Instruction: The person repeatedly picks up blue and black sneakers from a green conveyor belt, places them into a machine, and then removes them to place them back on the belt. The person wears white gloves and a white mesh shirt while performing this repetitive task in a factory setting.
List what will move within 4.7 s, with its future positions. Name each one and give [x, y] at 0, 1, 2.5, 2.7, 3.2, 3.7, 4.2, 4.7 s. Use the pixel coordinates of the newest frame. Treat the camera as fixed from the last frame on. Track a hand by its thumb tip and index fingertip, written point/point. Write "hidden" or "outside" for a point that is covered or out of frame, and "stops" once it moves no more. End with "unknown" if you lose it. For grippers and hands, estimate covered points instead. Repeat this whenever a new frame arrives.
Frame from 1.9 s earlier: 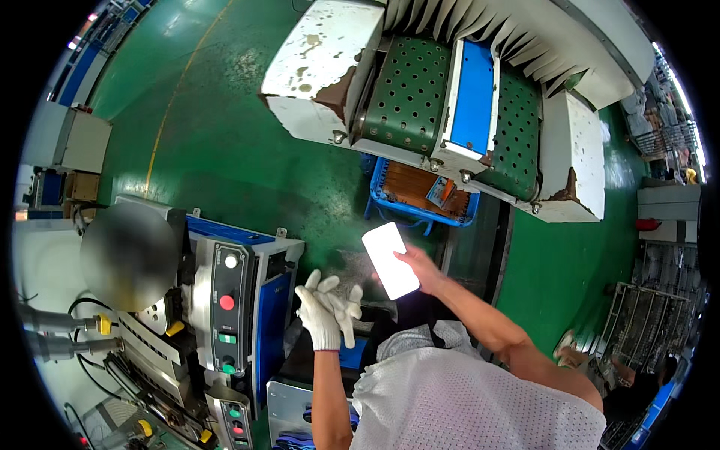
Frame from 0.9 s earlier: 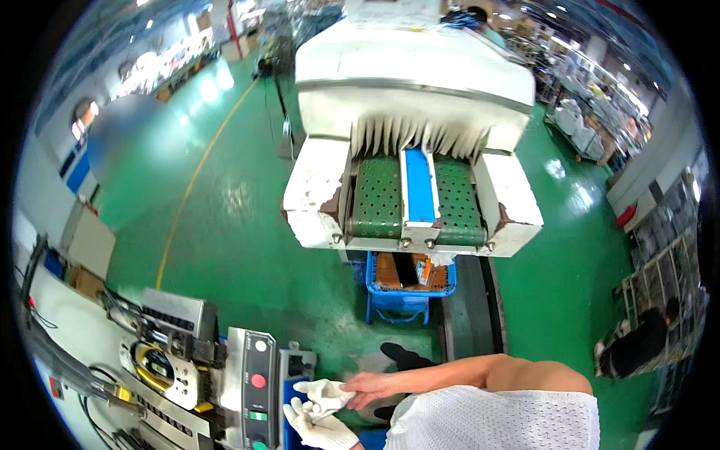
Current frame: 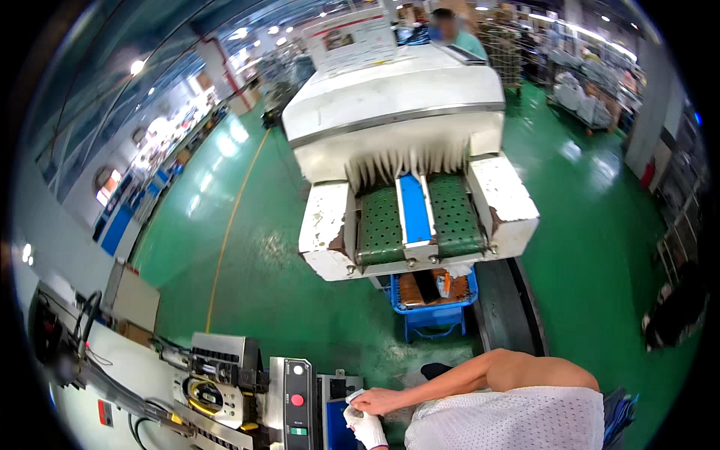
white work glove: [356, 407] [372, 368] hidden hidden hidden hidden hidden hidden
left hand: [362, 406]/[356, 406] [403, 369]/[400, 368] outside outside outside outside outside outside
right hand: [354, 405]/[351, 406] [368, 355]/[352, 366] outside outside outside outside outside outside

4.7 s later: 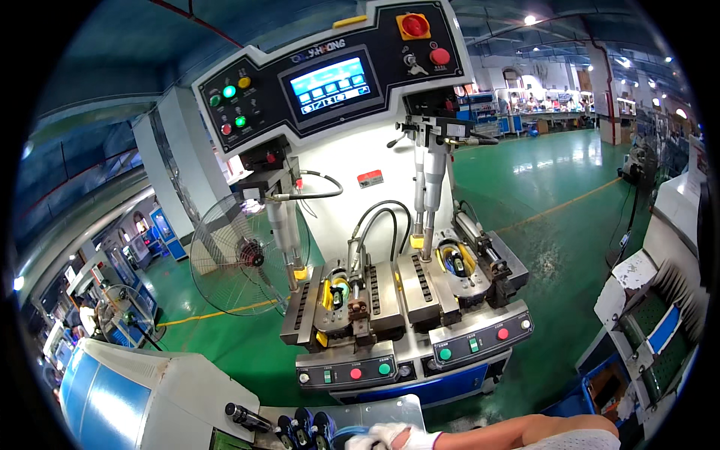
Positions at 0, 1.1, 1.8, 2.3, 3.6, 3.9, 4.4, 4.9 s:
blue and black sneaker: [351, 438] [467, 323] [536, 348] [533, 345] [458, 245] hidden hidden hidden
blue and black sneaker: [454, 261] [454, 261] [454, 261] [452, 273] [401, 416] [387, 423] [407, 418] [627, 356]
blue and black sneaker: outside outside outside outside outside outside [380, 440] [588, 358]
left hand: [380, 448]/[375, 440] [448, 351]/[446, 345] [442, 303]/[434, 294] [456, 269]/[441, 261] [421, 424]/[400, 423] [423, 438]/[400, 433] outside [570, 387]/[560, 372]
right hand: outside/[373, 444] [482, 331]/[475, 324] [544, 341]/[532, 339] [540, 336]/[536, 339] [446, 268]/[452, 251] [446, 364]/[438, 339] [416, 428]/[426, 419] [616, 378]/[623, 381]

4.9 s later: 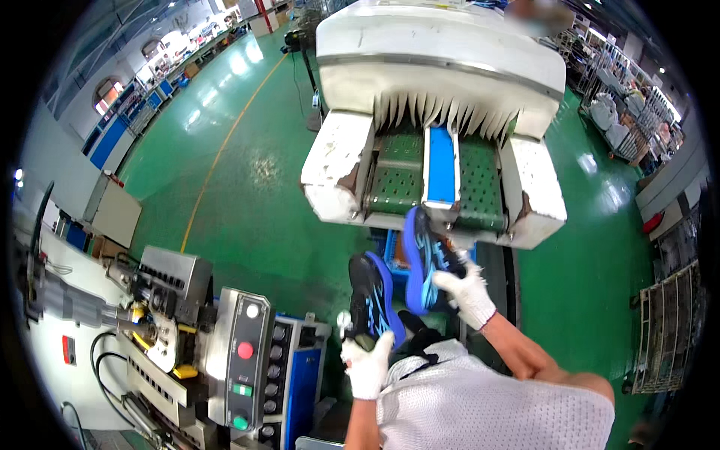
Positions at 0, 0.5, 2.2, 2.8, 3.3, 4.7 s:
blue and black sneaker: [428, 259] [477, 134] [505, 168] [505, 168] [505, 168] hidden
blue and black sneaker: [374, 299] [406, 114] [417, 139] [417, 139] [417, 139] hidden
left hand: [388, 334]/[359, 326] [416, 143]/[395, 127] outside outside outside [163, 441]/[160, 449]
right hand: [436, 278]/[446, 257] [472, 140]/[488, 138] outside unknown

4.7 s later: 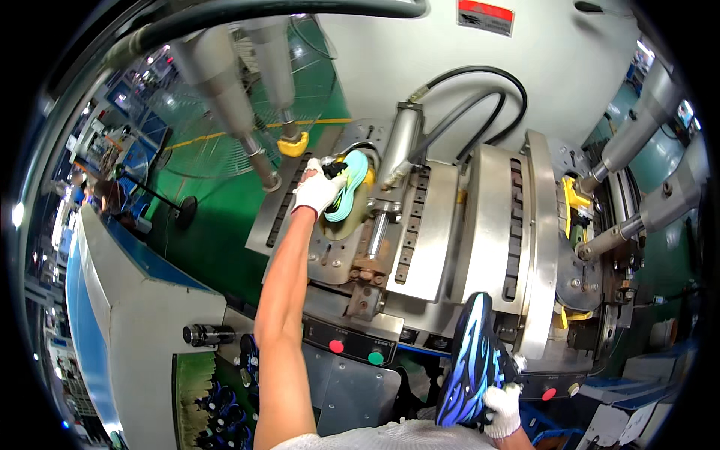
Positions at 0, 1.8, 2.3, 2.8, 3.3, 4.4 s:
blue and black sneaker: [578, 227] [578, 227] [578, 227] [578, 227] [578, 227] [540, 223]
black sneaker with mint green sole: [344, 186] [129, 435] hidden hidden hidden hidden
blue and black sneaker: hidden outside outside outside [510, 421] [398, 413]
left hand: [346, 181]/[322, 166] [141, 439]/[138, 440] outside outside [515, 415]/[528, 393] [398, 431]/[373, 408]
right hand: [475, 381]/[469, 369] [381, 383]/[367, 357] [384, 419]/[373, 396] outside/[339, 441] [495, 445]/[505, 418] [536, 228]/[543, 229]

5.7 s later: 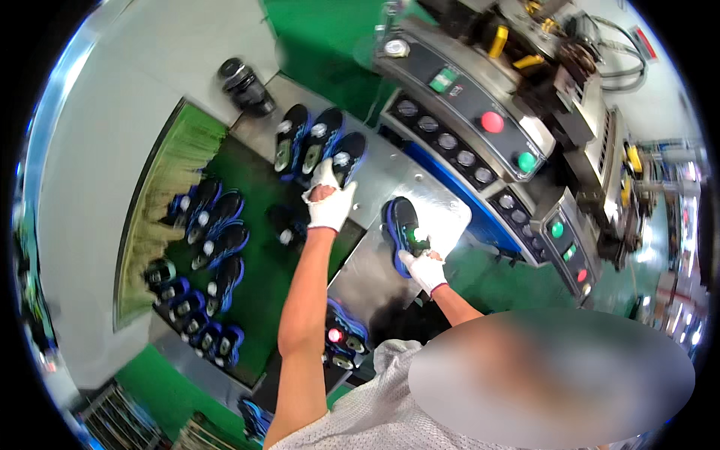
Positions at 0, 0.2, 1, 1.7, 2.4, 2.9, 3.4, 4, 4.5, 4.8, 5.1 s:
blue and black sneaker: [405, 234] [483, 246] outside [615, 425] [615, 425] [615, 425] hidden hidden hidden hidden hidden
blue and black sneaker: hidden hidden hidden hidden hidden hidden [594, 43] [594, 43] [594, 43] [539, 42] [510, 34]
blue and black sneaker: [286, 225] [286, 225] [286, 225] [286, 225] [344, 232] [522, 222] [615, 207] [595, 196] [600, 195] [594, 200] [611, 202]
left hand: [354, 184]/[331, 162] [363, 185]/[344, 161] [569, 410]/[584, 398] [465, 265]/[453, 261] [368, 233]/[360, 230] [474, 143]/[452, 99] [498, 170]/[501, 143] [497, 180]/[499, 146] [547, 67]/[545, 40] [513, 52]/[513, 31] [508, 43]/[502, 23]
right hand: [405, 256]/[421, 242] [443, 264]/[444, 262] [535, 445]/outside [546, 341]/[549, 330] [394, 277]/[396, 239] [551, 259]/[535, 225] [632, 231]/[614, 197] [610, 217]/[598, 194] [611, 218]/[594, 194] [601, 222]/[585, 199] [621, 225]/[601, 204]

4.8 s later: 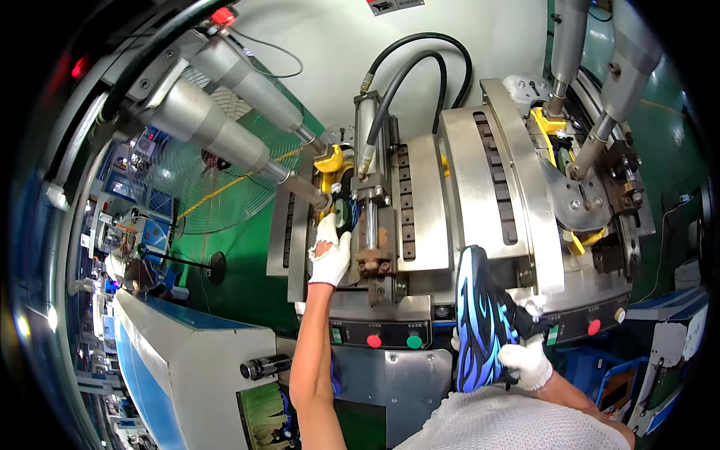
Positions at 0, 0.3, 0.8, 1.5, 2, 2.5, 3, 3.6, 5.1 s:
blue and black sneaker: [343, 211] [340, 203] [301, 285] [395, 398] [408, 402] stops
blue and black sneaker: [564, 148] [564, 148] hidden hidden hidden hidden hidden hidden [575, 181]
blue and black sneaker: [486, 321] [496, 315] [381, 255] [378, 160] [348, 211] hidden hidden hidden hidden
blue and black sneaker: outside outside outside outside outside outside outside outside [522, 323]
left hand: [347, 234]/[331, 214] [352, 200]/[331, 190] [313, 301]/[285, 287] [415, 399]/[398, 401] outside outside outside outside [510, 349]/[496, 316]
right hand: [493, 352]/[482, 321] [507, 351]/[504, 307] [393, 264]/[395, 255] [361, 182]/[366, 181] [443, 314]/[429, 287] [469, 368]/[466, 336] [395, 393]/[375, 375] outside [563, 182]/[566, 184]

